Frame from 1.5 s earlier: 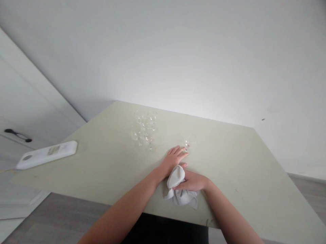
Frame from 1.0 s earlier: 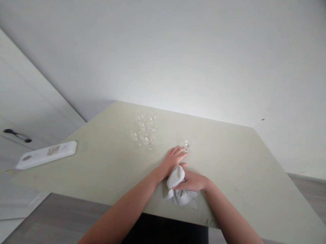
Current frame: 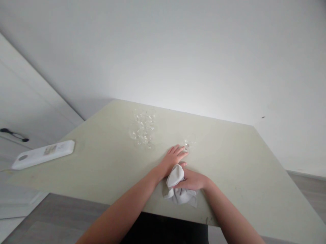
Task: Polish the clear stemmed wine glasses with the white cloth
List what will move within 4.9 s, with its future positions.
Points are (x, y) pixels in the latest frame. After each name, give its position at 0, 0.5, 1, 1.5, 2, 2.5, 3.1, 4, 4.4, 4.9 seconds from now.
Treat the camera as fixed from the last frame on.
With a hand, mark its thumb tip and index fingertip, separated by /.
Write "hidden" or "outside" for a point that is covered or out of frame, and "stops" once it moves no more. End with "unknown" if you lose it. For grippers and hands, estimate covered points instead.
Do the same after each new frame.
right hand: (172, 190)/(170, 184) (173, 190)/(170, 183) (172, 190)/(170, 184) (172, 190)/(170, 185) (172, 191)/(170, 185) (172, 191)/(171, 186) (172, 192)/(171, 187) (172, 192)/(171, 187) (172, 191)/(171, 188) (172, 192)/(173, 190)

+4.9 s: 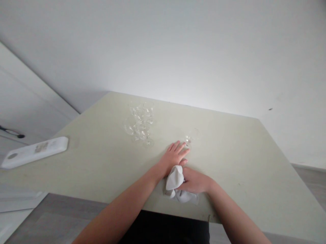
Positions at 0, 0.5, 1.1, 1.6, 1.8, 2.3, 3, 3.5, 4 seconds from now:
white cloth: (178, 186) (177, 187) (180, 183) (179, 182) (180, 180) (181, 177) (181, 177) (191, 148) (191, 151)
clear stemmed wine glass: (189, 139) (189, 139) (189, 139) (189, 139) (189, 139) (189, 139) (185, 139) (183, 129) (200, 145)
left hand: (185, 161)/(189, 150) (185, 162)/(189, 151) (185, 161)/(188, 151) (185, 159)/(187, 151) (181, 155)/(186, 152) (181, 153)/(181, 154) (181, 155)/(183, 152) (176, 145)/(176, 142) (183, 150)/(181, 152)
right hand: (173, 189)/(173, 187) (174, 192)/(177, 191) (173, 186)/(171, 181) (173, 189)/(168, 183) (175, 182)/(171, 178) (176, 180)/(171, 175) (177, 178)/(174, 173) (202, 139)/(192, 137) (196, 141)/(191, 139)

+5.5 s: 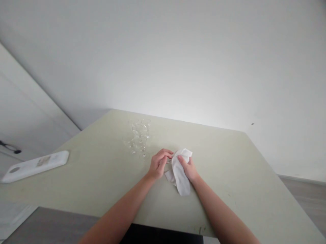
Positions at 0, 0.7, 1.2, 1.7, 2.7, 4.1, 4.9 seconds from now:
white cloth: (180, 171) (178, 168) (176, 169) (178, 169) (179, 173) (179, 176) (179, 179)
left hand: (167, 157)/(171, 158) (167, 154)/(170, 155) (164, 150)/(165, 152) (163, 150)/(163, 154) (165, 148)/(165, 155) (161, 146)/(162, 156) (164, 149)/(165, 158)
right hand: (178, 157)/(179, 155) (175, 165)/(180, 154) (173, 169)/(176, 154) (178, 160)/(176, 153) (180, 158)/(175, 164) (174, 161)/(172, 165) (171, 169)/(170, 163)

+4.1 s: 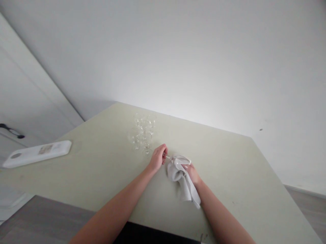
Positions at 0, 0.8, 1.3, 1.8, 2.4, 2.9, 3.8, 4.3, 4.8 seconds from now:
white cloth: (183, 178) (183, 181) (183, 182) (188, 185) (183, 183) stops
left hand: (167, 145)/(166, 154) (169, 148)/(169, 157) (173, 149)/(176, 155) (169, 148)/(172, 154) stops
right hand: (179, 162)/(176, 165) (176, 169)/(175, 164) (176, 172)/(174, 164) (179, 168)/(176, 166) (176, 170)/(173, 165) stops

